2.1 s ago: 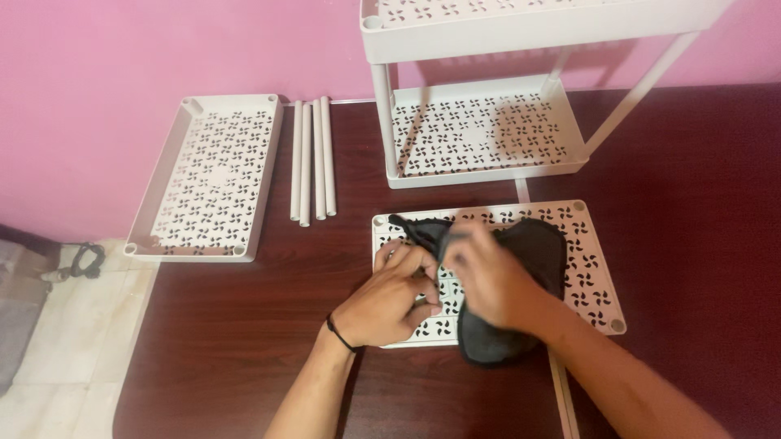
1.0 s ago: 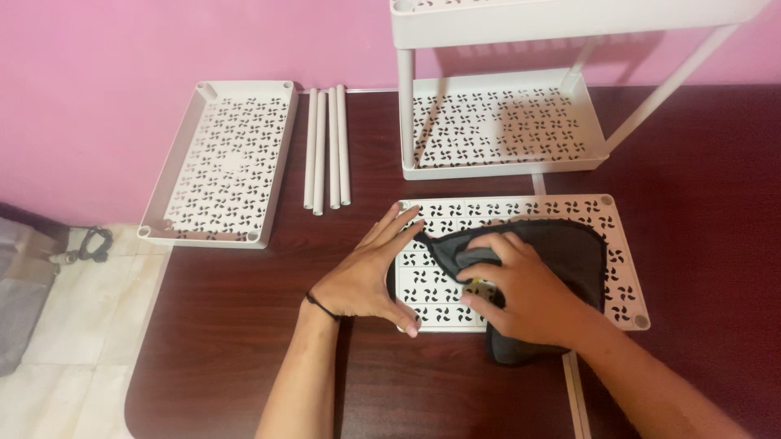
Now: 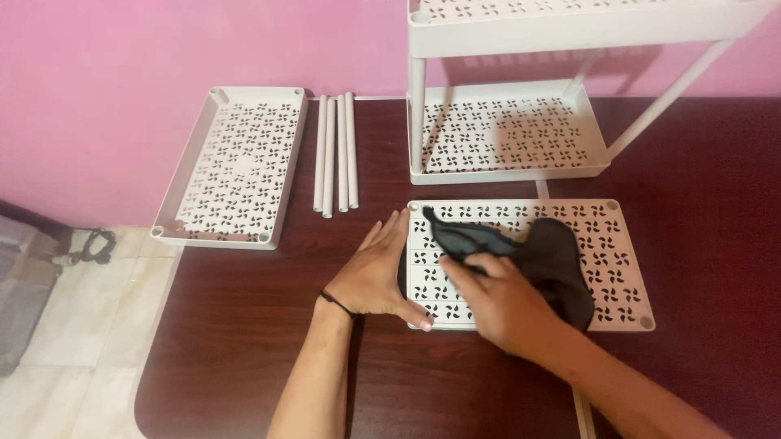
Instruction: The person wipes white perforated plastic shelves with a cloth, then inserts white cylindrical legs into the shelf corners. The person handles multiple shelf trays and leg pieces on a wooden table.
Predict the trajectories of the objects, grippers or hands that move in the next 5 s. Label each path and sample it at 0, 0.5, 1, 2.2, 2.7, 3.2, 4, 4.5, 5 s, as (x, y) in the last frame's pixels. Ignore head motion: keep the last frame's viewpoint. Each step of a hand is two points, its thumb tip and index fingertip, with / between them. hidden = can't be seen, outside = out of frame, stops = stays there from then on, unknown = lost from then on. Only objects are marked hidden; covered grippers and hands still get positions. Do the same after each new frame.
white perforated plastic shelf tray: (525, 263) (527, 264) (526, 258) (525, 257) (531, 257) (529, 256) (532, 270) (544, 274) (539, 270)
dark gray and yellow cloth: (532, 266) (518, 264) (508, 258) (535, 285) (520, 272) (516, 264) (598, 285) (549, 286) (621, 280)
left hand: (424, 332)/(406, 206) (427, 333)/(404, 210) (430, 331)/(414, 215) (432, 329)/(411, 209) (435, 332)/(410, 209) (435, 331)/(406, 211) (437, 335)/(428, 211) (439, 333)/(428, 212) (446, 336)/(426, 213)
right hand: (470, 290)/(445, 259) (448, 260)/(433, 231) (442, 254)/(423, 237) (464, 271)/(457, 255) (462, 242)/(463, 240) (452, 238)/(450, 222) (562, 235)/(540, 221) (466, 280)/(457, 261) (574, 249)/(574, 214)

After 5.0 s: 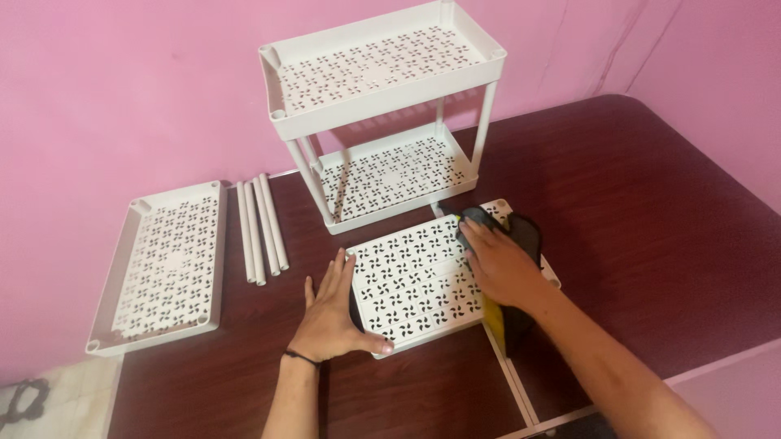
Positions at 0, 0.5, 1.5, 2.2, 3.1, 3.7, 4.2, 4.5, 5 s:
white perforated plastic shelf tray: (448, 274) (445, 272) (434, 261) (427, 261) (428, 255) stops
dark gray and yellow cloth: (506, 263) (446, 302) (430, 294) (495, 267) (535, 260) (544, 286) (545, 298) (509, 316) (492, 314)
left hand: (388, 356)/(347, 255) (380, 360)/(347, 255) (381, 363)/(367, 262) (392, 344)/(358, 249) (398, 334)/(357, 249) (394, 330)/(356, 252) (399, 326)/(356, 251) (401, 329)/(356, 250) (401, 342)/(344, 249)
right hand: (466, 249)/(459, 222) (438, 332)/(402, 327) (406, 362)/(389, 348) (474, 301)/(468, 301) (501, 275)/(487, 267) (509, 253)/(500, 239) (510, 263)/(502, 241) (462, 288)/(457, 268) (447, 306)/(440, 293)

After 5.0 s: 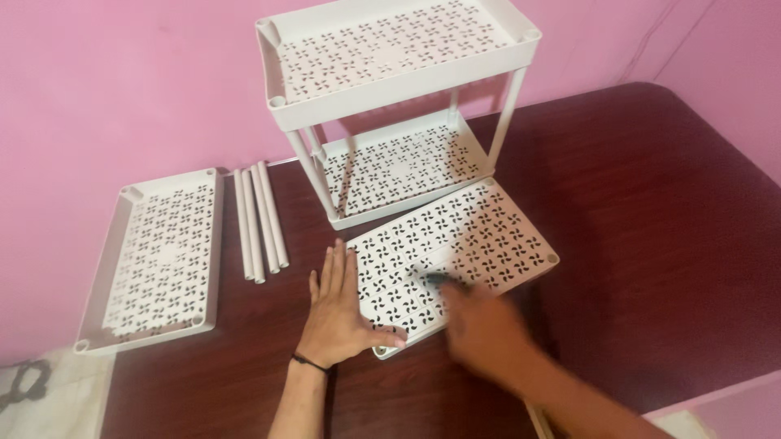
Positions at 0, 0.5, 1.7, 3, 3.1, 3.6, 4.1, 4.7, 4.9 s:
dark gray and yellow cloth: (503, 324) (488, 327) (463, 301) (539, 260) (529, 265) (535, 266) (512, 264) (503, 267) (503, 275)
left hand: (406, 350)/(348, 248) (391, 357)/(341, 251) (390, 355)/(340, 251) (384, 353)/(334, 249) stops
right hand: (456, 313)/(448, 299) (442, 314)/(420, 295) (394, 296)/(392, 290) (521, 224)/(491, 215) (517, 241)/(491, 233) (514, 238)/(496, 233) (476, 263)/(466, 268) (438, 257)/(441, 253) (436, 255)/(441, 254)

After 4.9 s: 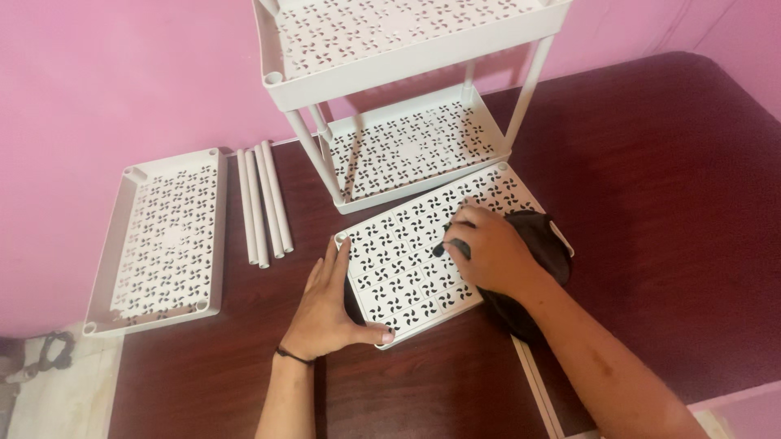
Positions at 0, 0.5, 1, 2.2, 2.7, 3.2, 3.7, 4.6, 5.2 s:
dark gray and yellow cloth: (519, 263) (504, 271) (502, 276) (502, 288) (505, 288) (461, 245) (428, 265) (412, 277) (431, 295)
left hand: (390, 343)/(342, 237) (391, 340)/(340, 240) (390, 343)/(339, 240) (403, 334)/(341, 240) (401, 335)/(340, 241) (403, 334)/(342, 240) (395, 346)/(341, 240) stops
right hand: (447, 242)/(451, 242) (432, 244)/(444, 247) (439, 253)/(449, 258) (421, 273)/(412, 258) (494, 296)/(469, 255) (454, 282)/(447, 253) (403, 307)/(384, 271) (399, 304)/(373, 264) (428, 317)/(397, 296)

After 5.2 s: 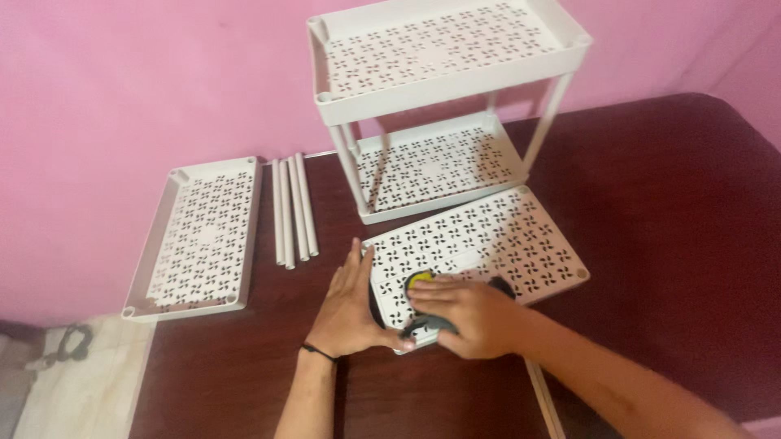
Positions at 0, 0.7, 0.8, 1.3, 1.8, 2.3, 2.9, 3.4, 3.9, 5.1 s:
dark gray and yellow cloth: (447, 304) (435, 300) (454, 290) (431, 299) (481, 272) (446, 291) (462, 292) (462, 292) (557, 263) (564, 266)
left hand: (409, 354)/(363, 247) (408, 349)/(362, 246) (407, 348)/(362, 246) (407, 349)/(363, 246) (402, 348)/(364, 249) (405, 349)/(375, 254) stops
right hand: (443, 324)/(414, 303) (419, 311)/(412, 291) (442, 294)/(426, 284) (415, 306)/(411, 289) (465, 276)/(458, 266) (433, 298)/(423, 281) (449, 298)/(436, 286) (452, 305)/(439, 290) (549, 268)/(534, 248) (563, 263)/(548, 249)

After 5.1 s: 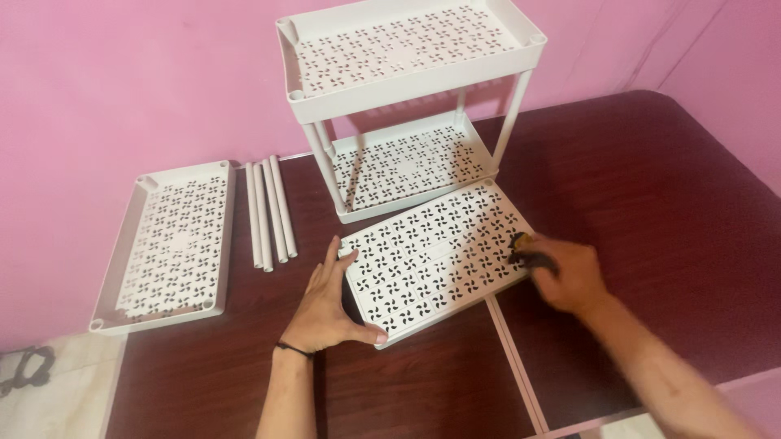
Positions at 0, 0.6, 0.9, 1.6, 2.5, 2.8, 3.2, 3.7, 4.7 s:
white perforated plastic shelf tray: (441, 255) (445, 258) (444, 251) (450, 262) (462, 273) (464, 270) (459, 274) (420, 278) (409, 284)
dark gray and yellow cloth: (537, 257) (386, 265) (399, 248) (388, 257) (572, 208) (583, 215) (578, 211) stops
left hand: (381, 344)/(352, 251) (378, 348)/(337, 245) (382, 339)/(335, 241) (382, 344)/(345, 249) (380, 343)/(359, 255) (385, 350)/(364, 271) (364, 336)/(343, 288) (313, 281)/(293, 268) (289, 266)/(269, 250)
right hand: (536, 254)/(522, 242) (362, 278)/(358, 254) (381, 248)/(377, 224) (381, 257)/(368, 240) (608, 174)/(612, 157) (567, 253)/(566, 218) (557, 286)/(533, 243) (511, 225)/(505, 242) (286, 247)/(296, 232)

